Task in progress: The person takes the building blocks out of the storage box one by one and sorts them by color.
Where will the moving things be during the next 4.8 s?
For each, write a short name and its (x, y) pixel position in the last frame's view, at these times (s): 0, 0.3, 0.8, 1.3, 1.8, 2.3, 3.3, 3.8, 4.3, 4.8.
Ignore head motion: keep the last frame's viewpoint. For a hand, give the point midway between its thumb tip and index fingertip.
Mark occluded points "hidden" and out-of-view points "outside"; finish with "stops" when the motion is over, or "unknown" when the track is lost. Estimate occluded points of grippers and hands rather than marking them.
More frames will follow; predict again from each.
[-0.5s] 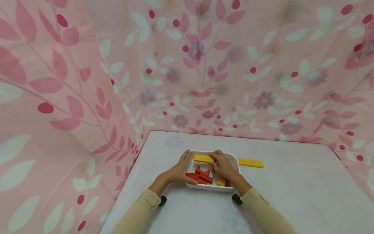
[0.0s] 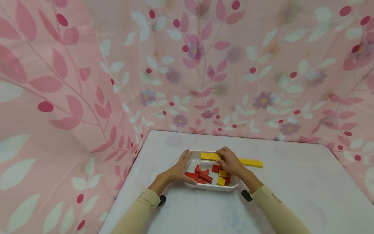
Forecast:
long yellow block: (211, 157) (217, 154) (226, 155) (240, 155) (249, 157) (264, 158) (274, 165) stops
right hand: (214, 159) (220, 157) (230, 157) (244, 157) (255, 160) (269, 161) (280, 169) (278, 168) stops

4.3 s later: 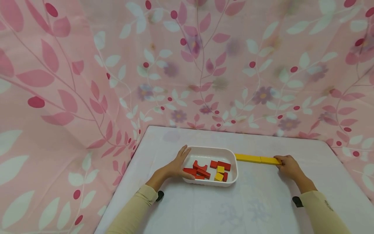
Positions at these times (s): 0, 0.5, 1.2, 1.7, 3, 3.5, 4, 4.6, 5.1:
right hand: (276, 163) (275, 163) (270, 156) (252, 152) (218, 168) (216, 170) (215, 172) (214, 171) (215, 169)

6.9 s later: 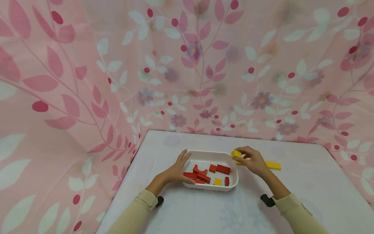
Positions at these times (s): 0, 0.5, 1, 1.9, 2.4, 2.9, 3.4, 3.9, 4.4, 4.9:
small yellow square block: (236, 155) (244, 156) (242, 162) (240, 164) stops
right hand: (234, 155) (242, 157) (239, 163) (237, 167) (237, 167) (239, 161) (223, 163) (220, 168) (215, 173) (212, 179)

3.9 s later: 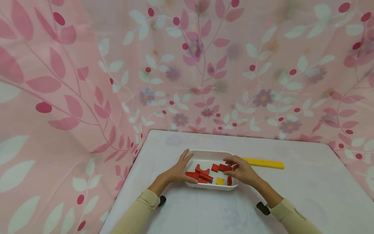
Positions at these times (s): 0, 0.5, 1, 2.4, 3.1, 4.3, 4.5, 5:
small yellow square block: (220, 181) (220, 181) (220, 181) (218, 176) (218, 172) (219, 170) (221, 169) (227, 165)
right hand: (222, 168) (217, 172) (214, 178) (213, 180) (213, 175) (215, 172) (217, 171) (223, 168)

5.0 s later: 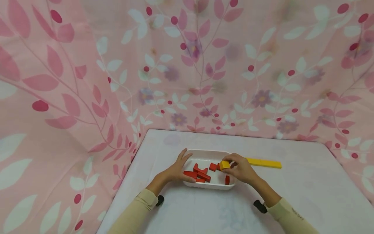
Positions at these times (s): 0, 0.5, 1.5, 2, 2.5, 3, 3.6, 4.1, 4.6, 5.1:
small yellow square block: (224, 165) (235, 159) (248, 164) (246, 165) stops
right hand: (221, 168) (233, 160) (246, 166) (243, 167) (243, 167) (243, 167) (247, 161) (237, 158) (229, 158) (220, 162)

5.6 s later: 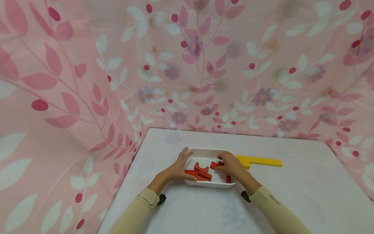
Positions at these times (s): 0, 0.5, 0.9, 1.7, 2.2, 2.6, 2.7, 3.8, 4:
red rectangular block: (223, 166) (222, 165) (222, 163) (222, 159) (224, 161) (231, 159) (233, 160) (247, 168) (247, 171)
right hand: (216, 165) (216, 167) (214, 164) (215, 160) (217, 161) (224, 160) (226, 161) (242, 169) (241, 172)

